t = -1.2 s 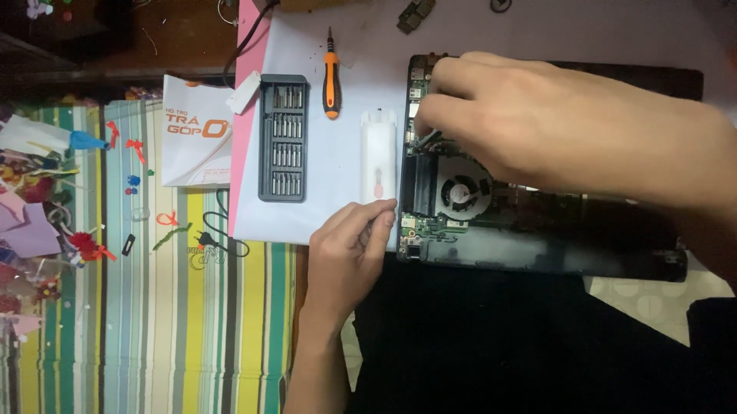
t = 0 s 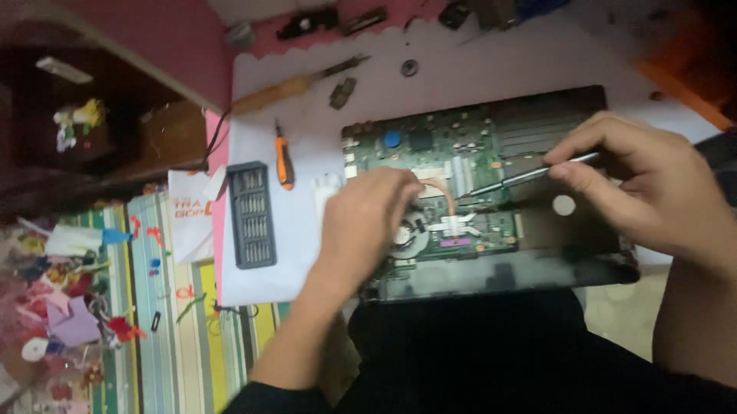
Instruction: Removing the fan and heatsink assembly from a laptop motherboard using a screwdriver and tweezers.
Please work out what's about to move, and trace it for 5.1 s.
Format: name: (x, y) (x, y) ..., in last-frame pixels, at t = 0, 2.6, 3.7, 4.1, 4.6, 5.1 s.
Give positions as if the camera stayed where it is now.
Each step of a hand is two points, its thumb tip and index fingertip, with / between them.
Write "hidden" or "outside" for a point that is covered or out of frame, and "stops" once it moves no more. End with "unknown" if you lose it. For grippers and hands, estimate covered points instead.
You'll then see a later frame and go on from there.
silver precision screwdriver: (530, 176) (565, 204) (561, 213) (581, 216) (576, 216) (573, 218)
left hand: (420, 188)/(413, 188) (472, 145)/(448, 93) (462, 215)/(468, 231) (467, 205)/(461, 204) (456, 206)/(480, 195) (476, 188)/(495, 196)
right hand: (554, 171)/(552, 162) (590, 185)/(582, 195) (578, 198)/(577, 200) (599, 199)/(595, 200) (596, 202)/(594, 207) (593, 205)/(590, 208)

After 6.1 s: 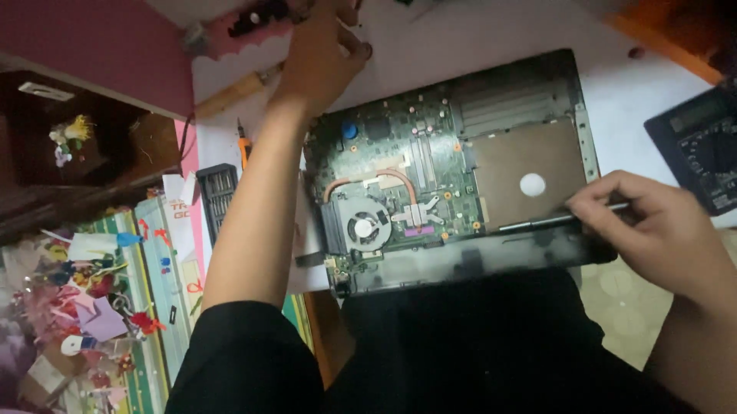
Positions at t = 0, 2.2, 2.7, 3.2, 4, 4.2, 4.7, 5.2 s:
silver precision screwdriver: (557, 220) (543, 211) (540, 209) (483, 198) (499, 203) (507, 200) (514, 199) (513, 199)
right hand: (578, 208)/(573, 216) (559, 193)/(558, 204) (556, 190)/(558, 200) (494, 197)/(497, 189) (505, 197)/(513, 193) (516, 195)/(524, 187) (522, 193)/(529, 187) (523, 191)/(527, 189)

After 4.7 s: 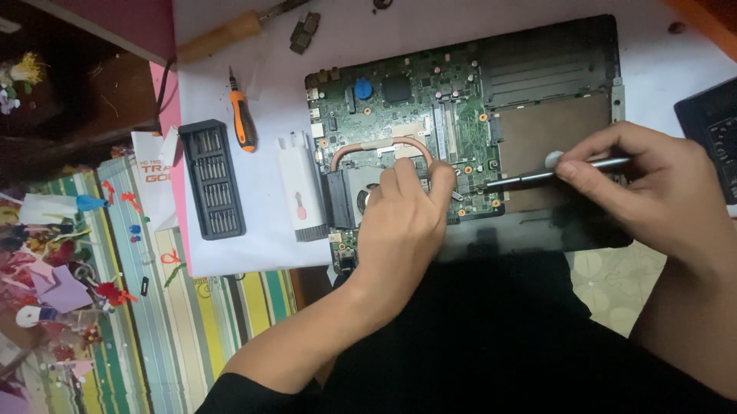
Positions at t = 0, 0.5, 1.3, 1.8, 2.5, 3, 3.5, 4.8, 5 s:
silver precision screwdriver: (550, 175) (549, 175) (575, 196) (550, 187) (554, 175) (549, 174) (542, 173) (424, 153) (428, 148)
fan and heatsink assembly: (364, 178) (364, 178) (364, 178) (364, 178) (383, 184) (388, 186) (387, 184) (312, 212) (312, 212)
left hand: (413, 174)/(423, 175) (415, 177)/(422, 182) outside outside (388, 230)/(362, 144) (385, 225)/(365, 156) (394, 237)/(377, 134) (260, 245)/(267, 234) (261, 244)/(268, 232)
right hand: (562, 169)/(568, 163) (563, 167)/(566, 165) (594, 187)/(593, 190) (569, 181)/(569, 180) (571, 165)/(571, 163) (566, 167)/(566, 163) (558, 165)/(559, 160) (426, 150)/(439, 137) (433, 145)/(445, 134)

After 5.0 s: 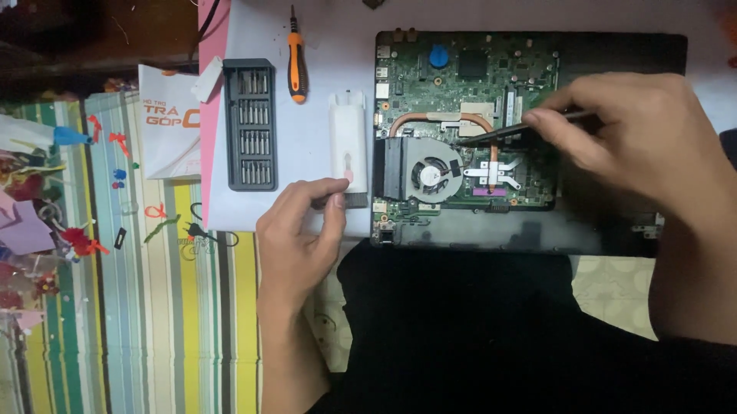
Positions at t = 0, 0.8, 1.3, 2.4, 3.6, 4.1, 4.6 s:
silver precision screwdriver: (521, 129) (469, 140) (459, 137) hidden (618, 147) (661, 175) (646, 156)
fan and heatsink assembly: (440, 161) (440, 161) (440, 161) (440, 161) (440, 161) (440, 161) (506, 163)
left hand: (337, 197)/(344, 186) (346, 196)/(355, 186) (353, 194)/(362, 184) (378, 201)/(385, 188) (529, 169)/(514, 165) outside (483, 218)/(484, 102)
right hand: (532, 125)/(541, 117) (499, 138)/(516, 135) (525, 139)/(464, 109) (473, 176)/(456, 110) (642, 160)/(639, 144) (690, 175)/(679, 172) (680, 154)/(673, 153)

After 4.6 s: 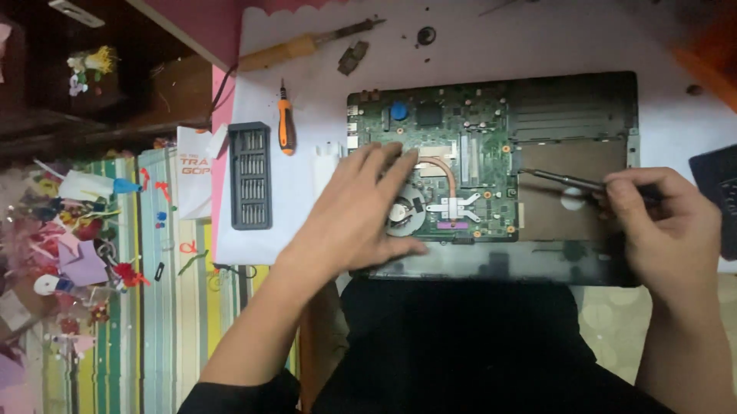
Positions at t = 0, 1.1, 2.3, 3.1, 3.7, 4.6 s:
fan and heatsink assembly: (412, 200) (405, 193) (429, 195) (417, 191) (416, 192) (410, 190)
left hand: (426, 246)/(414, 147) (407, 228)/(393, 152) (412, 189)/(436, 174) (418, 186)/(446, 169) (411, 187)/(443, 176) (420, 190)/(443, 183)

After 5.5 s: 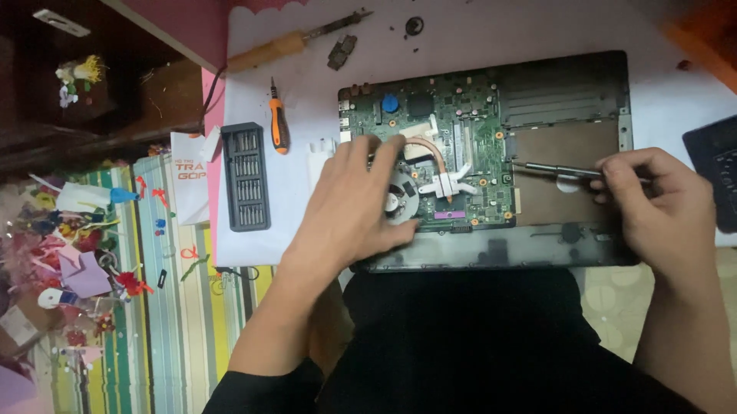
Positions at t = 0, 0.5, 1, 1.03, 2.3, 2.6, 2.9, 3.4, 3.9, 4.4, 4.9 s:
silver precision screwdriver: (578, 174) (581, 167) (574, 153) (568, 155) (539, 131) (541, 143) (540, 152) (537, 158) (547, 163) hidden hidden
fan and heatsink assembly: (410, 182) (399, 210) (451, 207) (456, 209) (520, 152) (520, 163) (530, 177) (519, 188) (538, 185) (524, 174) (573, 151)
white cleaning brush: (319, 164) (319, 164) (319, 164) (319, 164) (390, 233) (521, 282) (535, 300) (534, 296) (566, 289) (528, 276) (458, 166)
left hand: (417, 225)/(400, 142) (326, 222)/(439, 175) (439, 240)/(440, 214) (439, 228)/(459, 211) (415, 248)/(378, 200) (456, 249)/(480, 204) (501, 292)/(508, 225) (497, 301)/(496, 230) (543, 298)/(536, 248) (505, 255)/(505, 201) (450, 177)/(444, 165)
right hand: (611, 163)/(601, 168) (613, 159)/(605, 162) (583, 169)/(593, 160) (576, 171)/(587, 166) (524, 214)/(536, 156) (525, 233)/(527, 194) (533, 242)/(545, 199) (535, 252)/(540, 207) (554, 251)/(557, 254) (555, 229)/(551, 196) (550, 216)/(570, 166)

